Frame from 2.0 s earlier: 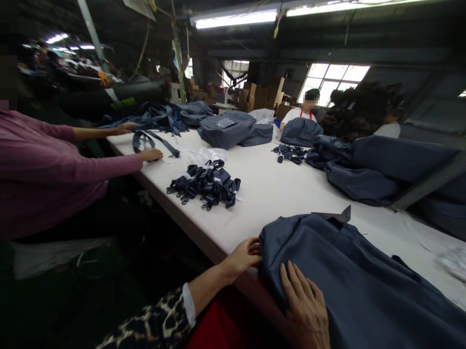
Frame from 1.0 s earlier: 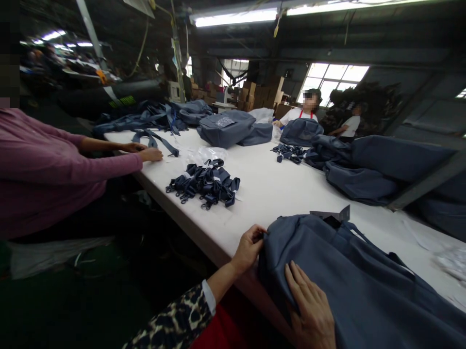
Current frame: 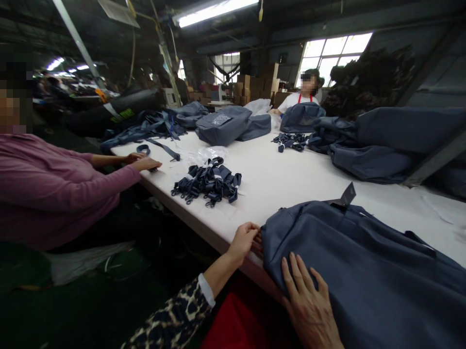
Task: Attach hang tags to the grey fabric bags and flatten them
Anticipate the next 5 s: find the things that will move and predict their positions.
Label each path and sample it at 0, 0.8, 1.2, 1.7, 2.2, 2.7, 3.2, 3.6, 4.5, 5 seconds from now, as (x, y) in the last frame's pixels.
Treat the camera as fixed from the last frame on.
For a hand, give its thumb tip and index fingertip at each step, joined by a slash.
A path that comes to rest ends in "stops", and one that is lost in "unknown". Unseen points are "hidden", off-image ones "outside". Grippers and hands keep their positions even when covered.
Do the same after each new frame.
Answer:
grey fabric duffel bag with hang tags: (364, 276) (354, 250) (333, 236) (334, 236) (336, 236) (340, 237) (341, 239) (343, 241) (408, 301) (368, 277)
left hand: (260, 225)/(259, 228) (322, 282)/(316, 246) (274, 238)/(281, 235) (264, 226)/(267, 225) (263, 222)/(267, 221) (267, 231)/(268, 229) (263, 224)/(262, 224) (273, 225)/(272, 224) (273, 216)/(269, 211) (298, 225)/(303, 219)
right hand: (289, 286)/(282, 261) (288, 223)/(285, 208) (294, 219)/(291, 204) (294, 218)/(292, 204) (294, 218)/(292, 204) (293, 219)/(291, 204) (293, 218)/(292, 205) (292, 219)/(291, 204) (284, 255)/(285, 231) (292, 251)/(294, 230)

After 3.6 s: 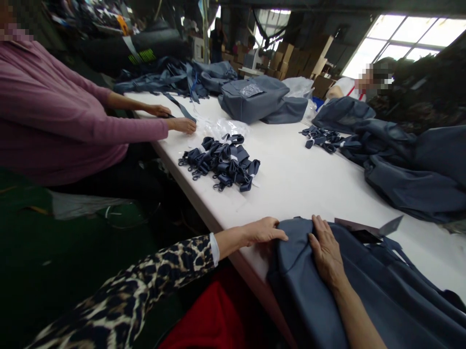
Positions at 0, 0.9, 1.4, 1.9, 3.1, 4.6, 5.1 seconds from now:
grey fabric duffel bag with hang tags: (382, 293) outside (388, 334) (383, 327) outside (348, 299) (335, 276)
left hand: (290, 239)/(287, 235) (292, 227)/(286, 217) (316, 244)/(321, 236) (321, 243)/(327, 228) (401, 334)/(408, 310) (340, 293)/(356, 278) unknown
right hand: (311, 234)/(313, 217) (295, 278)/(301, 249) (306, 277)/(312, 250) outside outside outside unknown

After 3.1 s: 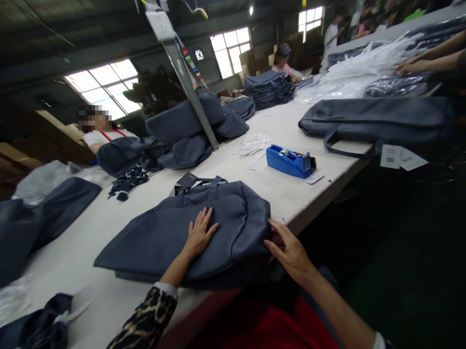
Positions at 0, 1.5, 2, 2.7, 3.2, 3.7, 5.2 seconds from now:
grey fabric duffel bag with hang tags: (200, 235) (176, 262) (177, 255) (177, 247) (173, 241) (173, 246) (179, 259)
left hand: (215, 223)/(211, 209) (187, 255)/(186, 235) unknown
right hand: (269, 238)/(269, 220) (226, 240)/(219, 242) unknown

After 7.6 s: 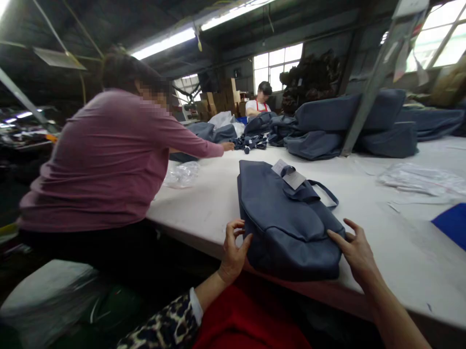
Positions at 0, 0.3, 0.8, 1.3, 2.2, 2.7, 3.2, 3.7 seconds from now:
left hand: (249, 237)/(244, 227) (262, 249)/(262, 240) (264, 249)/(263, 233) (269, 248)/(265, 232) (266, 239)/(264, 227) (254, 239)/(258, 233) (254, 240)/(258, 232) (255, 240)/(254, 237)
right hand: (329, 229)/(346, 220) (277, 253)/(274, 231) (274, 266)/(277, 247) (276, 264)/(277, 254) (320, 263)/(324, 246) (324, 265)/(321, 252) (335, 286)/(326, 282) (340, 291)/(335, 274)

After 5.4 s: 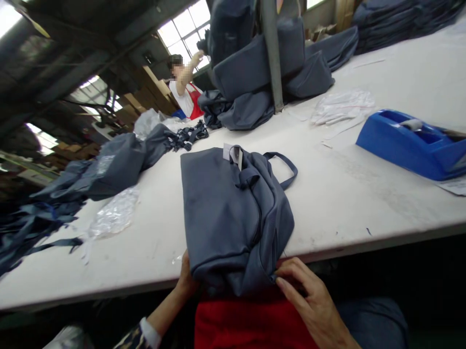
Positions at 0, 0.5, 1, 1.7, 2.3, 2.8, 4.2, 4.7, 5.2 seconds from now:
grey fabric duffel bag with hang tags: (232, 215) (237, 198) (236, 208) (239, 208) (249, 197) (225, 211) (215, 207) (217, 212) (218, 216)

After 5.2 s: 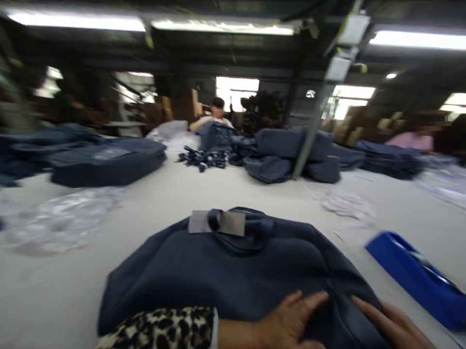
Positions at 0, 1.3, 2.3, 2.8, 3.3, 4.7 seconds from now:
grey fabric duffel bag with hang tags: (233, 281) (238, 291) (245, 291) (225, 304) (280, 300) (262, 272)
left hand: outside/(326, 297) outside outside/(267, 342) (182, 270)/(189, 257) (250, 187)/(235, 194) (225, 278)/(239, 264)
right hand: (332, 279)/(326, 274) (338, 327)/(325, 291) outside/(288, 343) unknown

